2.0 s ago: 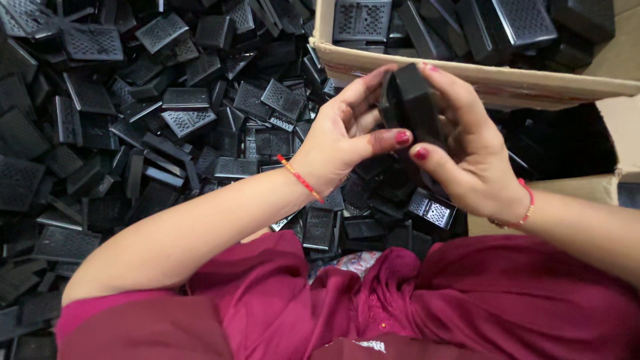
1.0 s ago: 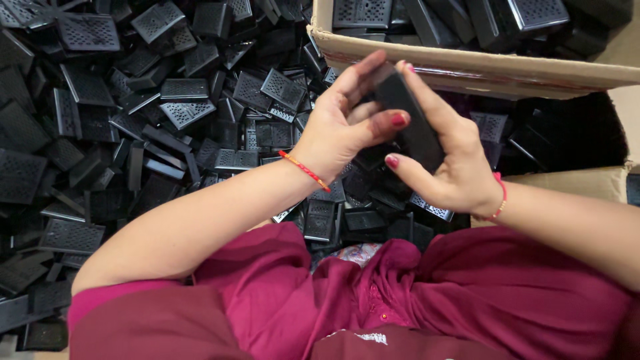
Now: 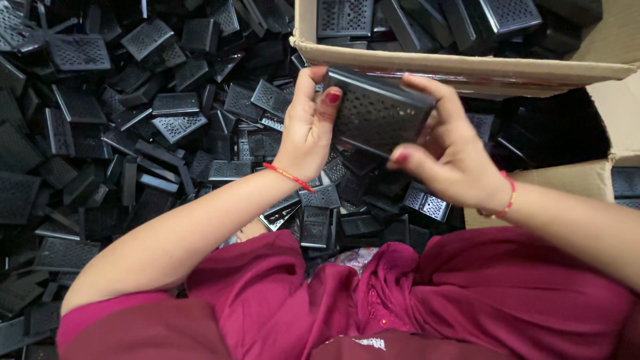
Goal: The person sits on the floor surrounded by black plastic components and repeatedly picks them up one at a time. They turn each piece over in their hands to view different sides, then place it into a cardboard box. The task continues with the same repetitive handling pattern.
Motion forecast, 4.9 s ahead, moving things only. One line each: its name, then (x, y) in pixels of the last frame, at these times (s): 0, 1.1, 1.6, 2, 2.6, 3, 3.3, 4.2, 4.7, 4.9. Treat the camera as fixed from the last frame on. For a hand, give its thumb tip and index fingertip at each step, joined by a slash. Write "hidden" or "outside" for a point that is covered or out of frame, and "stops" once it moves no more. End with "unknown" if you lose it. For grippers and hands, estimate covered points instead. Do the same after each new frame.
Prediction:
black perforated plastic tray: (272, 99) (272, 99) (268, 96) (271, 133) (328, 155) (348, 130) (352, 132) outside hidden hidden
left hand: (340, 92)/(337, 71) (227, 104)/(219, 93) (276, 131)/(305, 109) (249, 160)/(261, 129) (345, 161)/(357, 175) (331, 162)/(347, 136) (338, 167)/(340, 113) outside (203, 239)/(200, 215) (200, 148)/(201, 111)
right hand: (404, 145)/(410, 85) (427, 42)/(430, 23) (369, 140)/(358, 123) (369, 176)/(358, 160) (361, 156)/(353, 140) (379, 140)/(380, 103) (386, 137)/(381, 113) (357, 177)/(342, 175) (360, 192)/(344, 187) (360, 199)/(347, 196)

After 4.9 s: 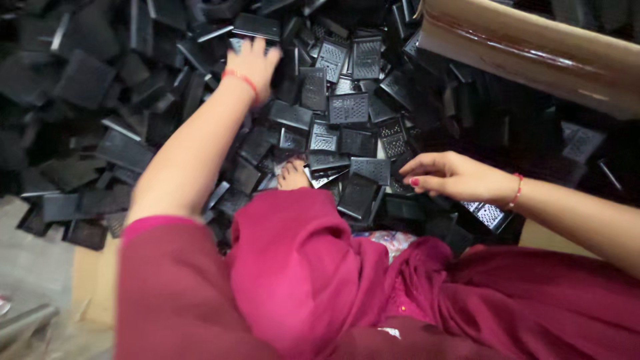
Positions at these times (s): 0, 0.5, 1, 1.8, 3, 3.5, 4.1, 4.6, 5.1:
black perforated plastic case half: (254, 49) (277, 54) (353, 140) (471, 131) outside outside outside (596, 181) (567, 67)
black perforated plastic lid: (257, 26) hidden hidden (440, 123) outside outside (604, 139) (561, 171) (551, 69)
left hand: (265, 84)/(276, 45) (282, 82)/(271, 34) (350, 158)/(352, 119) (389, 158)/(446, 81) (530, 203)/(566, 41) (509, 169)/(545, 30) (483, 78)/outside (462, 83)/(433, 54) (412, 71)/(406, 63)
right hand: (415, 183)/(400, 176) (424, 183)/(407, 178) (419, 179)/(408, 159) (454, 142)/(440, 110) (582, 220)/outside (578, 190)/(600, 93) (537, 135)/(612, 82) (496, 167)/(496, 115) (555, 79)/(539, 55)

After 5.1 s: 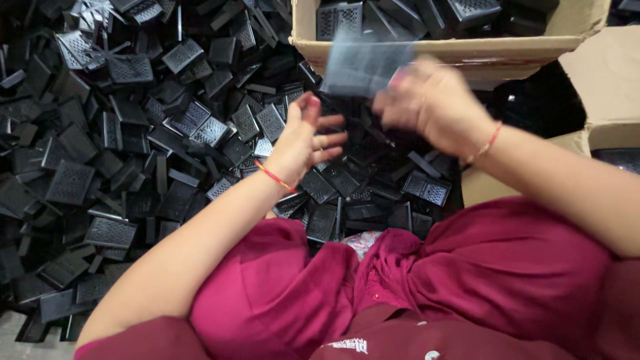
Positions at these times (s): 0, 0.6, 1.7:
left hand: (313, 102)/(315, 100) (290, 129)/(291, 117) (341, 147)/(354, 120)
right hand: (398, 77)/(390, 66) (397, 109)/(381, 81) (388, 165)/(378, 138)

